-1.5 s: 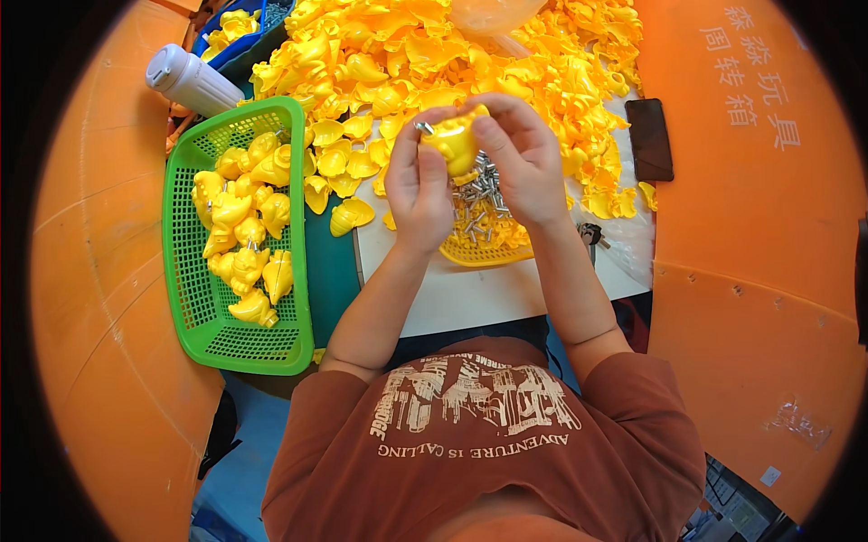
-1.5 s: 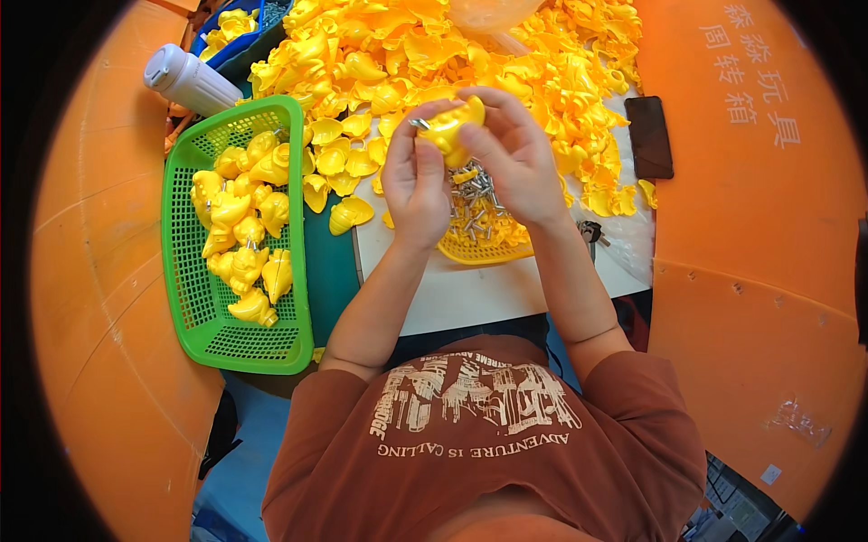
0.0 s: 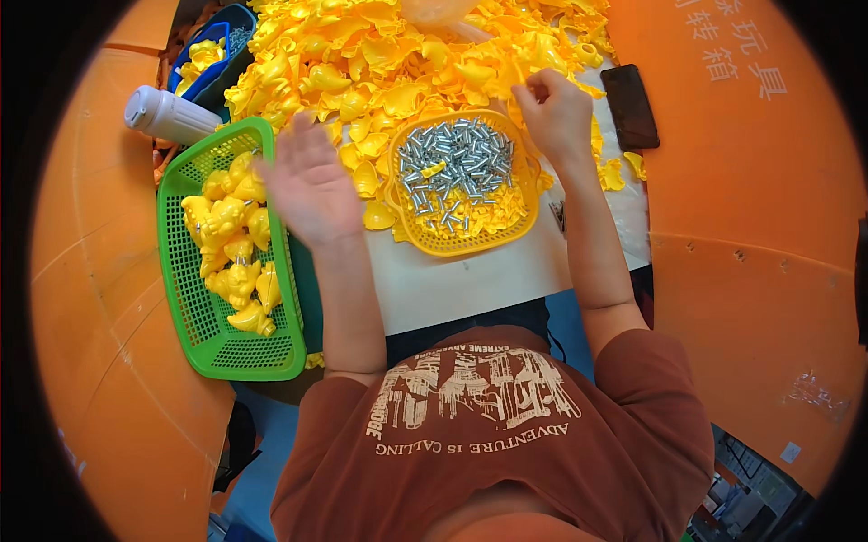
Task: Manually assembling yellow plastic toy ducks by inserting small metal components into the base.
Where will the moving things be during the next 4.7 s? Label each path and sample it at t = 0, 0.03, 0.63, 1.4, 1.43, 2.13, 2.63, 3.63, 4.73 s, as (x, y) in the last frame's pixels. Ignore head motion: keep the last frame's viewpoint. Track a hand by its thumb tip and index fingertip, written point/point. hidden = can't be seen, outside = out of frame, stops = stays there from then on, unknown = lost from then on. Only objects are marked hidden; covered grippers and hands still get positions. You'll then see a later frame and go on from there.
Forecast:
yellow plastic toy duck body: hidden hidden (384, 130) (412, 127) (411, 129) (407, 137) (378, 131) (403, 140) (300, 133)
left hand: (258, 164)/(289, 126) (285, 138)/(316, 110) (386, 122)/(381, 111) (410, 127)/(413, 117) (412, 128)/(416, 118) (409, 129)/(410, 117) (381, 122)/(377, 111) (414, 131)/(422, 122) (303, 129)/(293, 115)
right hand: (516, 94)/(530, 90) (519, 90)/(532, 87) (445, 176)/(442, 162) (447, 127)/(448, 113) (445, 119)/(445, 103) (425, 122)/(422, 109) (449, 180)/(444, 164) (412, 123)/(418, 119) (354, 132)/(358, 113)

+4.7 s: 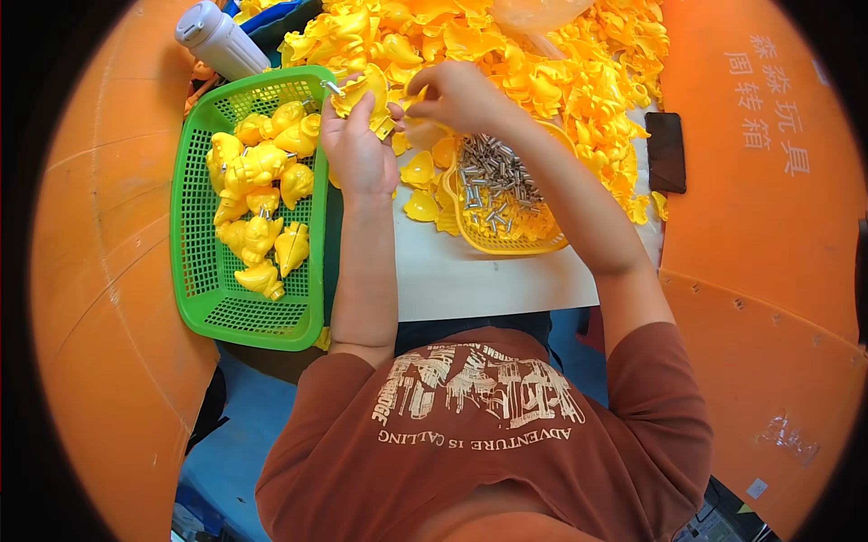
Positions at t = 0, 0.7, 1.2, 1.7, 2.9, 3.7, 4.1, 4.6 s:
yellow plastic toy duck body: (364, 98) (444, 111) (448, 111) (444, 115) (463, 114) (414, 107) (431, 102) (479, 129)
small curved yellow shell: hidden (487, 105) (497, 122) (477, 117) (450, 128) hidden hidden hidden
yellow duck half shell: hidden hidden hidden hidden hidden hidden (496, 48) (485, 135)
small metal pin: (334, 88) (416, 101) (420, 100) (426, 92) (443, 102) (388, 91) (405, 84) (457, 98)
left hand: (368, 94)/(360, 77) (468, 112)/(449, 93) (462, 109)/(451, 94) (405, 95)/(452, 86) (424, 104)/(466, 87) (371, 102)/(417, 85) (387, 96)/(425, 84) (431, 102)/(465, 93)
right hand: (412, 112)/(418, 94) (493, 124)/(496, 88) (496, 126)/(494, 108) (481, 133)/(475, 106) (463, 149)/(454, 118) (444, 44)/(448, 42) (500, 54)/(480, 26) (494, 152)/(500, 100)

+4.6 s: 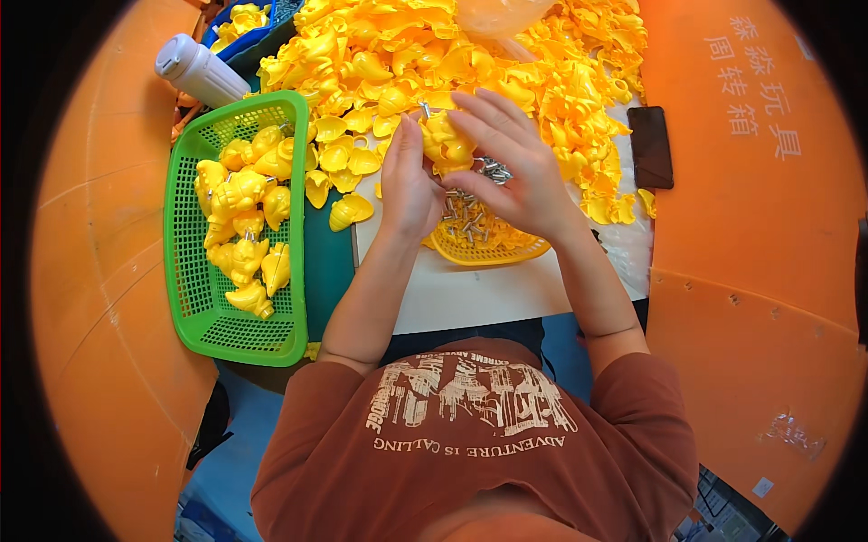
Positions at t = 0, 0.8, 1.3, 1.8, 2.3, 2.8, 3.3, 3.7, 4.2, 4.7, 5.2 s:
yellow plastic toy duck body: (445, 141) (445, 143) (459, 153) (461, 152) (438, 126) (429, 118) (249, 208) stops
yellow plastic toy duck body: hidden hidden hidden hidden hidden hidden hidden hidden (531, 55) (445, 129) (450, 142)
small metal pin: (425, 111) (432, 118) (436, 131) (438, 131) (405, 113) (396, 109) hidden hidden hidden hidden hidden
left hand: (398, 117)/(434, 105) (418, 137)/(439, 116) (448, 153)/(451, 126) (450, 160)/(455, 128) (401, 125)/(426, 107) (418, 123)/(422, 102) (347, 108)/(366, 94) (427, 126)/(442, 107) (416, 121)/(402, 93) (440, 123)/(443, 107) (435, 125)/(442, 122)
right hand: (462, 163)/(462, 110) (454, 182)/(453, 128) (495, 131)/(478, 110) (495, 124)/(482, 106) (453, 137)/(452, 108) (445, 137)/(430, 136) (507, 98)/(521, 103) (453, 159)/(445, 147) (529, 74)/(542, 70) (477, 122)/(472, 118) (492, 165)/(493, 158)

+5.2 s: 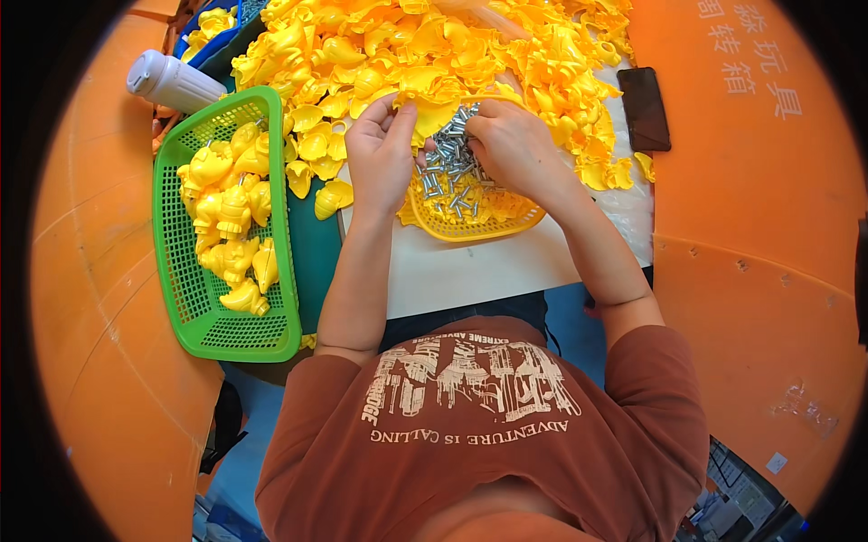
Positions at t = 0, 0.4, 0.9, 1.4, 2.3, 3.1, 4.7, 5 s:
yellow plastic toy duck body: (429, 117) (444, 121) (439, 123) (326, 103) (402, 105) (402, 113) (407, 111) (413, 112)
small curved yellow shell: hidden hidden hidden hidden (411, 100) (397, 110) hidden hidden
small metal pin: hidden (451, 92) (435, 87) (298, 96) (384, 83) stops
left hand: (411, 101)/(419, 98) (432, 113)/(435, 107) (432, 116)/(434, 106) (333, 99)/(324, 88) (358, 94)/(402, 71) (368, 99)/(405, 75) (357, 92)/(406, 80) (367, 94)/(414, 86)
right hand: (477, 138)/(477, 130) (455, 103)/(452, 94) (438, 98)/(437, 92) (373, 77)/(377, 66) (421, 101)/(407, 83) (411, 117)/(406, 103) (489, 206)/(488, 201) (489, 201)/(487, 194)

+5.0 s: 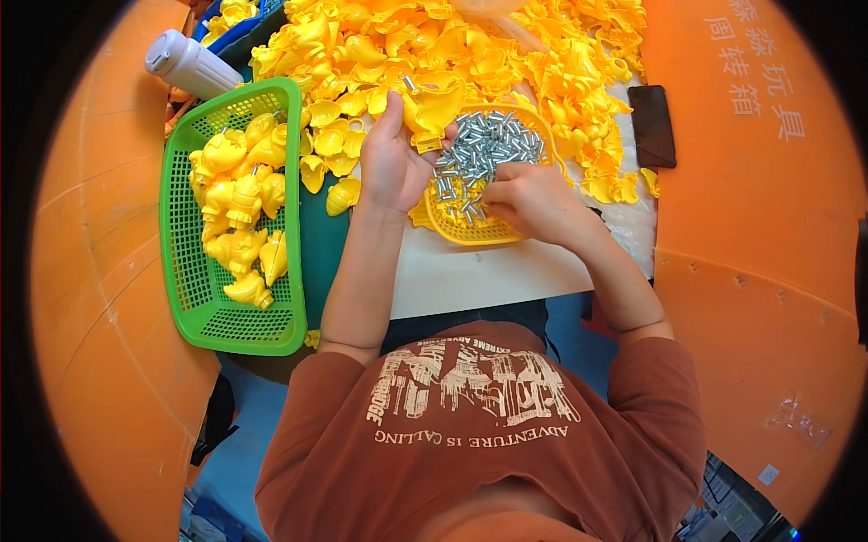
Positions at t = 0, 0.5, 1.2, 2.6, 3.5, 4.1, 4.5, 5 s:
yellow plastic toy duck body: (433, 114) (449, 118) (419, 111) (444, 121) (446, 116) (461, 119) stops
small metal pin: (410, 84) (432, 90) (401, 83) (433, 89) (433, 87) (443, 93) (435, 96) (443, 107)
left hand: (389, 92)/(435, 89) (407, 96)/(443, 93) (381, 95)/(412, 85) (408, 95)/(447, 90) (456, 112)/(449, 90) (467, 122)/(452, 89) (463, 123)/(451, 90) (481, 138)/(457, 93)
right hand: (499, 206)/(498, 200) (480, 101)/(469, 90) (429, 91)/(420, 74) (457, 157)/(473, 78) (456, 158)/(464, 73) (494, 93)/(490, 84) (490, 85)/(485, 72) (489, 90)/(479, 81)

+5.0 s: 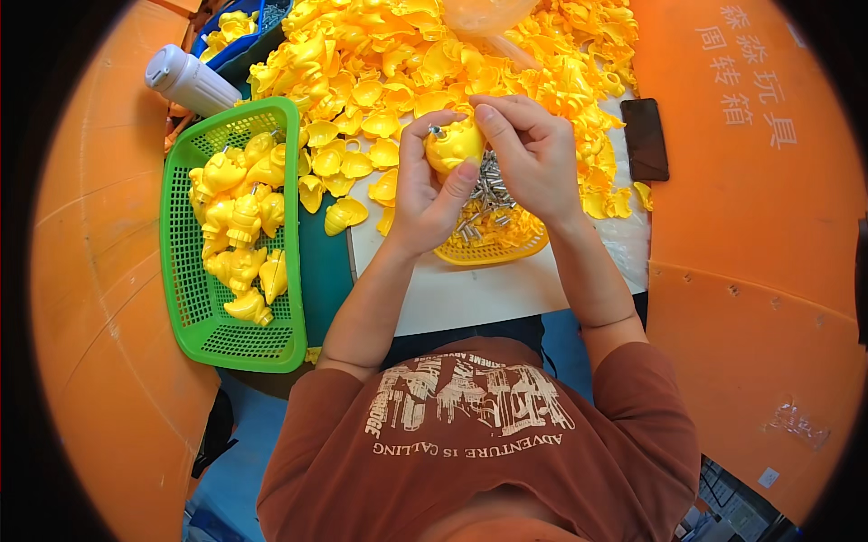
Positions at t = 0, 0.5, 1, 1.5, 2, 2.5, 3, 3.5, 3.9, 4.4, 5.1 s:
yellow plastic toy duck body: (454, 145) (455, 148) (453, 149) (448, 151) (438, 148) (419, 129) (414, 111) (257, 159) (260, 188) stops
yellow plastic duck shell: hidden hidden hidden hidden hidden hidden hidden hidden hidden (431, 122) (409, 135)
small metal pin: (437, 131) (428, 132) (429, 126) (426, 123) (423, 121) (382, 115) (372, 112) hidden hidden hidden hidden
left hand: (475, 163)/(451, 117) (466, 161)/(448, 115) (465, 158)/(450, 116) (475, 156)/(449, 124) (446, 145)/(440, 119) (398, 129)/(403, 105) (390, 118)/(409, 104) (239, 190)/(267, 128) (278, 154)/(315, 116) (428, 123)/(419, 100) (412, 122)/(401, 114)
right hand: (482, 114)/(473, 104) (482, 113)/(471, 103) (483, 117)/(475, 110) (449, 128)/(440, 114) (478, 125)/(467, 107) (423, 159)/(423, 130) (416, 157)/(412, 141) (514, 80)/(550, 37) (504, 79)/(511, 54) (457, 116)/(467, 109) (481, 140)/(468, 126)

